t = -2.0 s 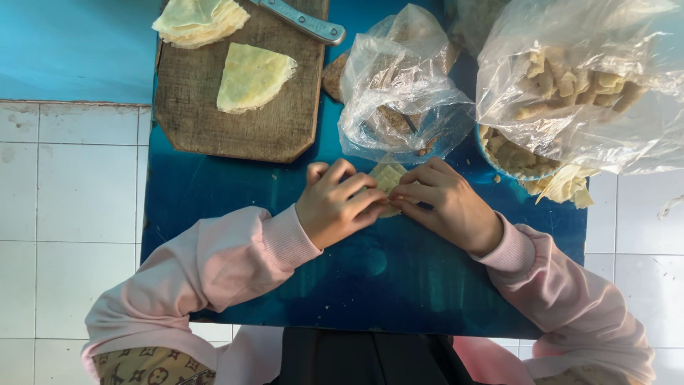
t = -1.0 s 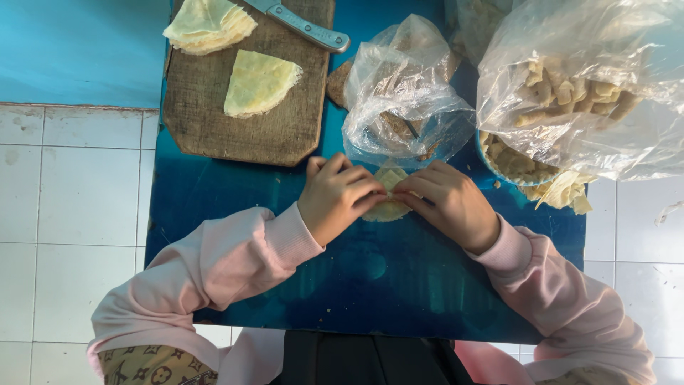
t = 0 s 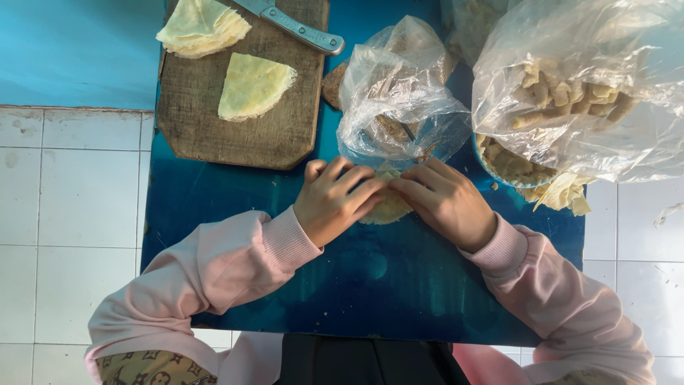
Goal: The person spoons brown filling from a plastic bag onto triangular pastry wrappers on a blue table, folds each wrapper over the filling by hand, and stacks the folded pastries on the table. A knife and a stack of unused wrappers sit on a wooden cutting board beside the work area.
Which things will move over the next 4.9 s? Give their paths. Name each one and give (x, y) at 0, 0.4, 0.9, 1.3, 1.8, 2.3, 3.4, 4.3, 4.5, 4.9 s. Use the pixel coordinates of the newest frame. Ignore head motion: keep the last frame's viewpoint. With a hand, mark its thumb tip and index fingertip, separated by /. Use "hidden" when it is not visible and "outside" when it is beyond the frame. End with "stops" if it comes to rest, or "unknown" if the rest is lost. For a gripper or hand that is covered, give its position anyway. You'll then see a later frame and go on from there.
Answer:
pale pastry wrapper: (387, 180) (372, 189) (368, 194) (372, 196) hidden hidden hidden hidden hidden hidden
pale pastry wrapper: (386, 209) (386, 209) (386, 209) (364, 222) (364, 218) (359, 213) (354, 217) (365, 212) stops
small metal spoon: (408, 132) (408, 132) (408, 132) (408, 132) (408, 132) (408, 132) hidden (396, 134) (392, 129) (390, 126)
large clear plastic bag of rolled pastries: (577, 93) (577, 93) (577, 93) (577, 93) (575, 122) (573, 114) (588, 98) stops
left hand: (376, 195)/(380, 182) (359, 211)/(363, 194) (336, 240)/(336, 221) (338, 238)/(339, 225) (333, 243)/(341, 225) (326, 230)/(337, 219) (323, 233)/(330, 228) (334, 233)/(338, 228) stops
right hand: (403, 197)/(391, 181) (387, 206)/(379, 187) (382, 204)/(376, 187) (382, 217)/(378, 203) (539, 140)/(554, 131) (528, 125)/(536, 105) (435, 183)/(438, 162) (408, 152)/(407, 137) (407, 145)/(404, 126) (405, 150)/(400, 126)

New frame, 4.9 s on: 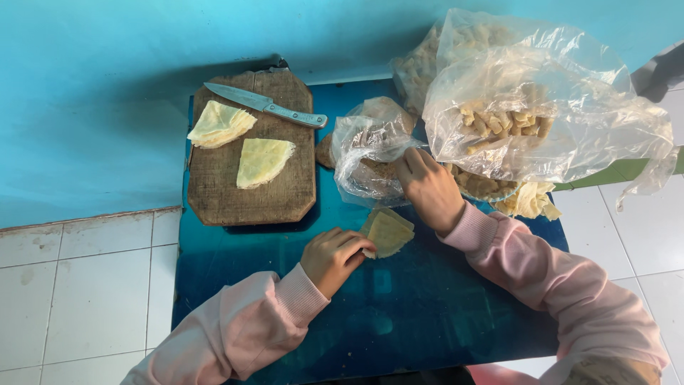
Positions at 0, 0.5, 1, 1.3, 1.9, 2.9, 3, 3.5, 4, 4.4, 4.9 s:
pale pastry wrapper: (386, 232) (384, 232) (377, 230) (376, 227) (378, 223) (377, 219) (378, 221) (378, 220) (380, 216) (386, 213) (390, 211)
small metal spoon: (393, 165) (395, 164) (384, 173) (391, 170) (415, 214) (398, 222) (403, 217) (402, 221) (389, 151) (392, 145) (398, 148)
left hand: (364, 255)/(368, 249) (363, 252)/(365, 246) (349, 247)/(355, 241) (354, 248)/(353, 241) (361, 239)/(351, 236) (361, 230)/(350, 230) (361, 234)/(351, 230) (362, 238)/(356, 229) (362, 234)/(357, 228) (368, 231)/(363, 225) (371, 229)/(366, 224)
right hand: (409, 180)/(401, 163) (398, 170)/(396, 161) (385, 178)/(382, 169) (399, 179)/(395, 168) (438, 221)/(428, 211) (423, 236)/(410, 221) (426, 229)/(417, 217) (424, 224)/(414, 216) (400, 168)/(390, 146) (399, 155)/(395, 145) (409, 156)/(404, 146)

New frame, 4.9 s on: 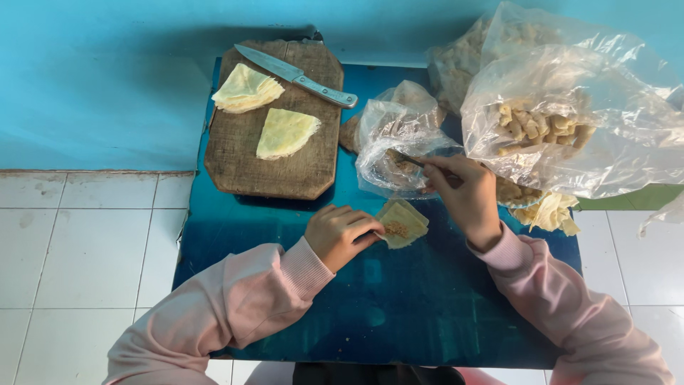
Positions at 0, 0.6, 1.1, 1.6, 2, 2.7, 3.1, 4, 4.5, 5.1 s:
small metal spoon: (420, 163) (436, 221) (420, 229) (423, 160) (410, 168) stops
left hand: (380, 239)/(376, 232) (376, 239)/(371, 232) (375, 238)/(371, 231) (381, 232)/(377, 222) (383, 229)/(382, 220) (382, 247)/(387, 236) (385, 250)/(387, 239) (382, 250)/(388, 238) (379, 251)/(384, 238) (388, 246)/(381, 241)
right hand: (429, 170)/(425, 160) (458, 229)/(450, 218) (447, 241)/(434, 229) (452, 188)/(445, 171) (436, 197)/(428, 184) (420, 234)/(416, 221) (416, 241)/(408, 228) (419, 255)/(401, 236) (426, 259)/(398, 247) (408, 241)/(403, 231)

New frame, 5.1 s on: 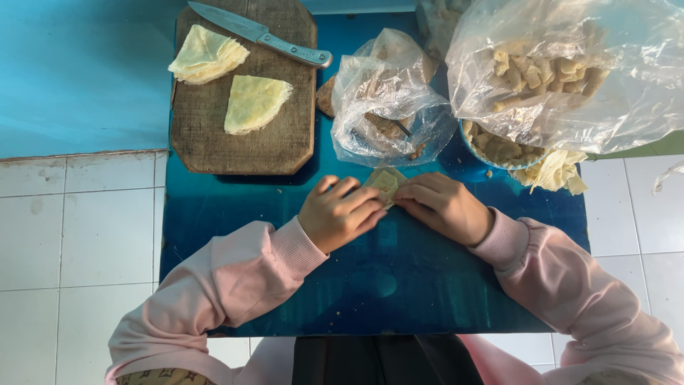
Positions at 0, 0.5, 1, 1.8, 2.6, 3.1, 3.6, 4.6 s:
left hand: (384, 212)/(376, 207) (379, 203)/(384, 190) (377, 208)/(379, 202) (375, 206)/(379, 199) (374, 203)/(368, 198) (374, 210)/(369, 201) (374, 197)/(361, 194) (372, 197)/(370, 191)
right hand: (404, 205)/(398, 196) (400, 199)/(397, 190) (419, 211)/(392, 202) (419, 212)/(387, 206) (403, 211)/(395, 201) (399, 213)/(394, 201) (395, 194)/(391, 188) (390, 196)/(384, 189)

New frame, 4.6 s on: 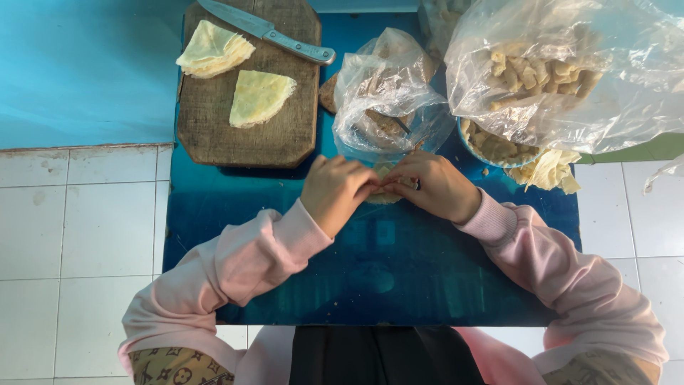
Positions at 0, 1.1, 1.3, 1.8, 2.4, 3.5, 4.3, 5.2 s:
pale pastry wrapper: (384, 180) (385, 180) (386, 182) (383, 181) (384, 176) (381, 161) (426, 183) hidden
large clear plastic bag of rolled pastries: (562, 73) (562, 73) (562, 73) (562, 73) (562, 73) (562, 73) (562, 73) (564, 48)
left hand: (374, 190)/(372, 184) (380, 194)/(372, 187) (382, 190)/(374, 183) (377, 186)/(370, 185) (379, 186)/(376, 172) (361, 218)/(354, 195) (368, 201)/(365, 188) (362, 196)/(365, 176)
right hand: (391, 190)/(386, 183) (396, 192)/(389, 184) (397, 187)/(391, 178) (396, 195)/(389, 181) (396, 187)/(389, 175) (393, 174)/(389, 156) (443, 190)/(436, 170) (578, 2)/outside

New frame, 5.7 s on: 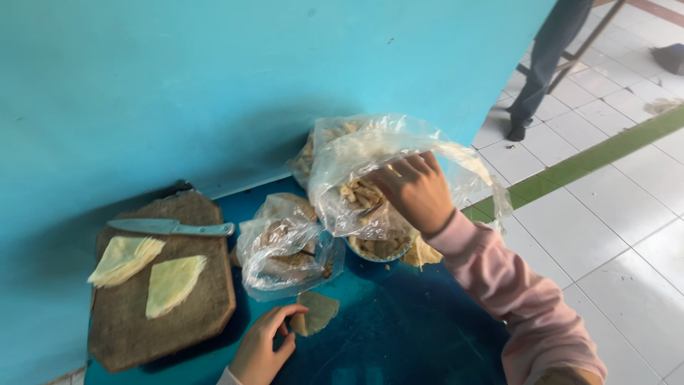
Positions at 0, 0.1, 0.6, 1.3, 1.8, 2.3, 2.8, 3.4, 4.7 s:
pale triangular pastry wrapper: (314, 312) (316, 310) (320, 306) (324, 305) (324, 308) (325, 311) (325, 313) (330, 313) (325, 319)
small metal spoon: (307, 252) (308, 252) (315, 248) (323, 244) (317, 247) (317, 252) hidden hidden hidden
left hand: (295, 338)/(304, 309) (295, 337)/(307, 311) (306, 322)/(309, 310) (320, 320)/(321, 311) (314, 326)/(315, 317) (315, 332)/(313, 324) (320, 333)/(301, 278) (326, 327)/(301, 306) (317, 342)/(319, 332)
right hand: (373, 177)/(381, 171) (381, 181)/(384, 174) (358, 270)/(352, 254) (345, 250)/(335, 239) (331, 252)/(323, 243) (329, 256)/(324, 247) (320, 281)/(316, 256) (329, 286)/(306, 277) (404, 279)/(397, 251)

